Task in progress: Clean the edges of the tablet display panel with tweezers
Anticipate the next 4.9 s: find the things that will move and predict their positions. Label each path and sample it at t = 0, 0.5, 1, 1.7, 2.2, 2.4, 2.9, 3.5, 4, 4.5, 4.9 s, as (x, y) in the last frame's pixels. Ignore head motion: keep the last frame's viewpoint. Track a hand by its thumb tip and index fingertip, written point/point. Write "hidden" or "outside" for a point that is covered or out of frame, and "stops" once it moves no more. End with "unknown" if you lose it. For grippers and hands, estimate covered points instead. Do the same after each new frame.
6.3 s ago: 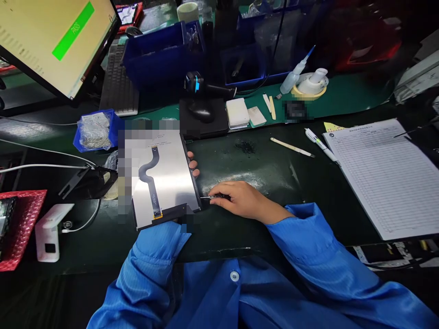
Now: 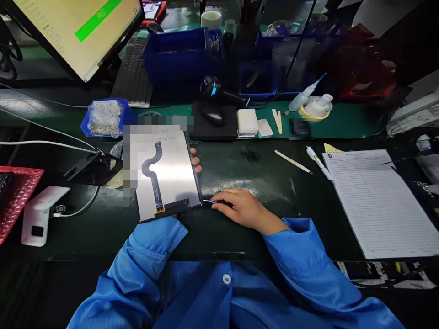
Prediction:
tablet display panel with flex cable: (164, 175) (163, 175) (161, 174) (159, 171) (159, 173) (158, 173) (157, 175) (149, 173) stops
black metal tweezers: (218, 202) (218, 202) (218, 201) (226, 195) (225, 195) (223, 194) stops
right hand: (213, 206)/(209, 203) (214, 203)/(209, 202) (215, 202)/(208, 201) (221, 197)/(216, 193) (220, 197)/(215, 194) (221, 195)/(215, 195) (221, 194)/(215, 194) (220, 192)/(214, 193) (219, 194)/(213, 194) (220, 193)/(213, 189) (220, 194)/(212, 189)

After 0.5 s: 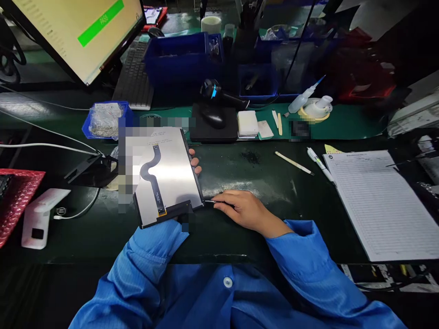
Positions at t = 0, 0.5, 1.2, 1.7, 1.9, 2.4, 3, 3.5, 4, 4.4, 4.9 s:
tablet display panel with flex cable: (164, 176) (162, 175) (160, 172) (160, 175) (159, 175) (158, 176) (150, 174) stops
black metal tweezers: (219, 203) (219, 201) (227, 195) (226, 195) stops
right hand: (216, 204)/(210, 203) (216, 203)/(209, 202) (222, 197)/(217, 193) (221, 198)/(216, 194) (222, 195)/(216, 195) (222, 194)/(216, 194) (221, 192)/(215, 194) (220, 195)/(214, 195) (221, 194)/(214, 189) stops

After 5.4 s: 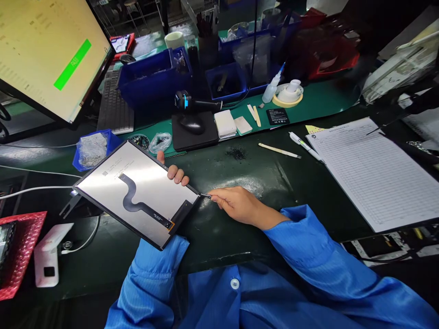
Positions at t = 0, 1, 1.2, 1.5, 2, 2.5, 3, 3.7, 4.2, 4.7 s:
tablet display panel with flex cable: (137, 192) (141, 191) (144, 190) (147, 188) (148, 188) (151, 188) (165, 187) (208, 199) stops
black metal tweezers: (214, 197) (217, 198) (217, 200) (217, 201) (216, 196) (218, 195) (228, 196) (254, 231) (252, 229) (253, 227)
left hand: (147, 169)/(160, 154) (155, 166)/(167, 151) (158, 166)/(170, 150) (163, 167)/(175, 150) (163, 163)/(177, 152) (163, 165)/(181, 154) (173, 166)/(188, 159) (178, 189)/(182, 181) (243, 235)/(240, 231) (242, 229)/(241, 231)
right hand: (213, 198)/(205, 198) (212, 201)/(208, 203) (213, 201)/(210, 206) (213, 202)/(209, 204) (213, 197)/(209, 196) (213, 196)/(209, 196) (221, 197)/(217, 198) (250, 231)/(247, 234) stops

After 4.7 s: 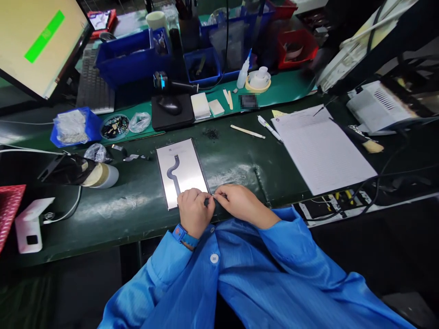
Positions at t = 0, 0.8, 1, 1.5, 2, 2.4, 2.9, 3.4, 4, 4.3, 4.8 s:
tablet display panel with flex cable: (182, 172) (182, 171) (182, 171) (182, 171) (182, 175) (186, 193) (181, 197) (135, 119) (154, 122) stops
black metal tweezers: (219, 195) (221, 194) (220, 193) (221, 194) (221, 200) (222, 226) (217, 233) (194, 156) (192, 148) (198, 148) (198, 150)
left hand: (209, 197)/(209, 198) (210, 198)/(210, 199) (210, 198)/(210, 199) (204, 203)/(205, 197) (186, 210)/(182, 193) (173, 236)/(176, 247) (191, 221)/(205, 231) (160, 150)/(156, 137) (168, 140)/(165, 135) (170, 141)/(166, 135) (171, 142)/(168, 137)
right hand: (217, 196)/(215, 199) (217, 194)/(218, 197) (215, 193)/(218, 195) (220, 196)/(218, 196) (219, 202)/(216, 202) (220, 227)/(215, 227) (215, 235)/(209, 235) (188, 160)/(182, 163) (191, 148)/(186, 149) (193, 149)/(190, 148) (194, 153)/(191, 150)

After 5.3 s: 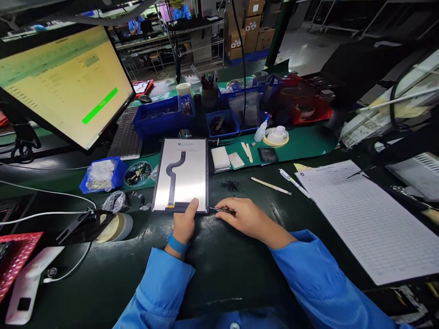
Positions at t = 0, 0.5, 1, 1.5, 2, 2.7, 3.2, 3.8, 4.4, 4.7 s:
black metal tweezers: (222, 209) (223, 209) (223, 209) (223, 208) (223, 208) (224, 208) (224, 208) (220, 206) (226, 207) (230, 201)
left hand: (196, 198)/(190, 187) (197, 198)/(195, 192) (197, 199)/(197, 196) (196, 199)/(197, 197) (196, 199)/(197, 198) (196, 199)/(197, 196) (197, 199)/(196, 195) (196, 200)/(194, 190) (198, 200)/(194, 192) (197, 200)/(192, 189)
right hand: (217, 213)/(213, 210) (218, 213)/(214, 209) (218, 213)/(214, 210) (218, 213)/(214, 208) (218, 211)/(215, 209) (219, 211)/(214, 207) (219, 211)/(215, 207) (220, 209)/(215, 209) (219, 209)/(215, 207) (221, 204)/(217, 202)

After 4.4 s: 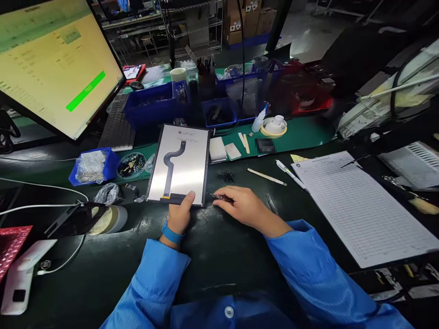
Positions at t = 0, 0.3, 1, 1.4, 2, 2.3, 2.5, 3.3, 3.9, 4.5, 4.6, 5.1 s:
tablet display panel with flex cable: (180, 164) (179, 164) (177, 165) (176, 164) (161, 170) (160, 171) (168, 170) (155, 175) (150, 176) (152, 176) (152, 176) (147, 180)
black metal tweezers: (222, 197) (225, 192) (233, 182) (244, 172) (212, 193) (215, 188) (213, 195) (186, 216) (198, 224) (198, 225) (198, 223) (195, 220)
long pale wooden stick: (267, 176) (267, 176) (267, 176) (267, 176) (267, 176) (267, 176) (267, 176) (257, 178) (223, 207) (216, 224) (214, 227) (212, 225)
left hand: (193, 191)/(190, 183) (192, 191)/(187, 181) (191, 191)/(188, 185) (186, 189)/(188, 187) (176, 193)/(183, 191) (178, 193)/(174, 188) (184, 196)/(183, 186) (175, 193)/(174, 190) (173, 191)/(170, 185) (173, 191)/(174, 188) (173, 191)/(174, 187) (167, 190)/(178, 194)
right hand: (215, 200)/(211, 198) (216, 195)/(212, 193) (231, 183)/(222, 186) (244, 171)/(235, 170) (228, 200)/(225, 195) (234, 195)/(234, 191) (227, 199)/(227, 195) (258, 177)/(258, 178) (220, 209)/(218, 206) (215, 228)/(216, 231) (217, 227)/(214, 227) (209, 226)/(204, 223)

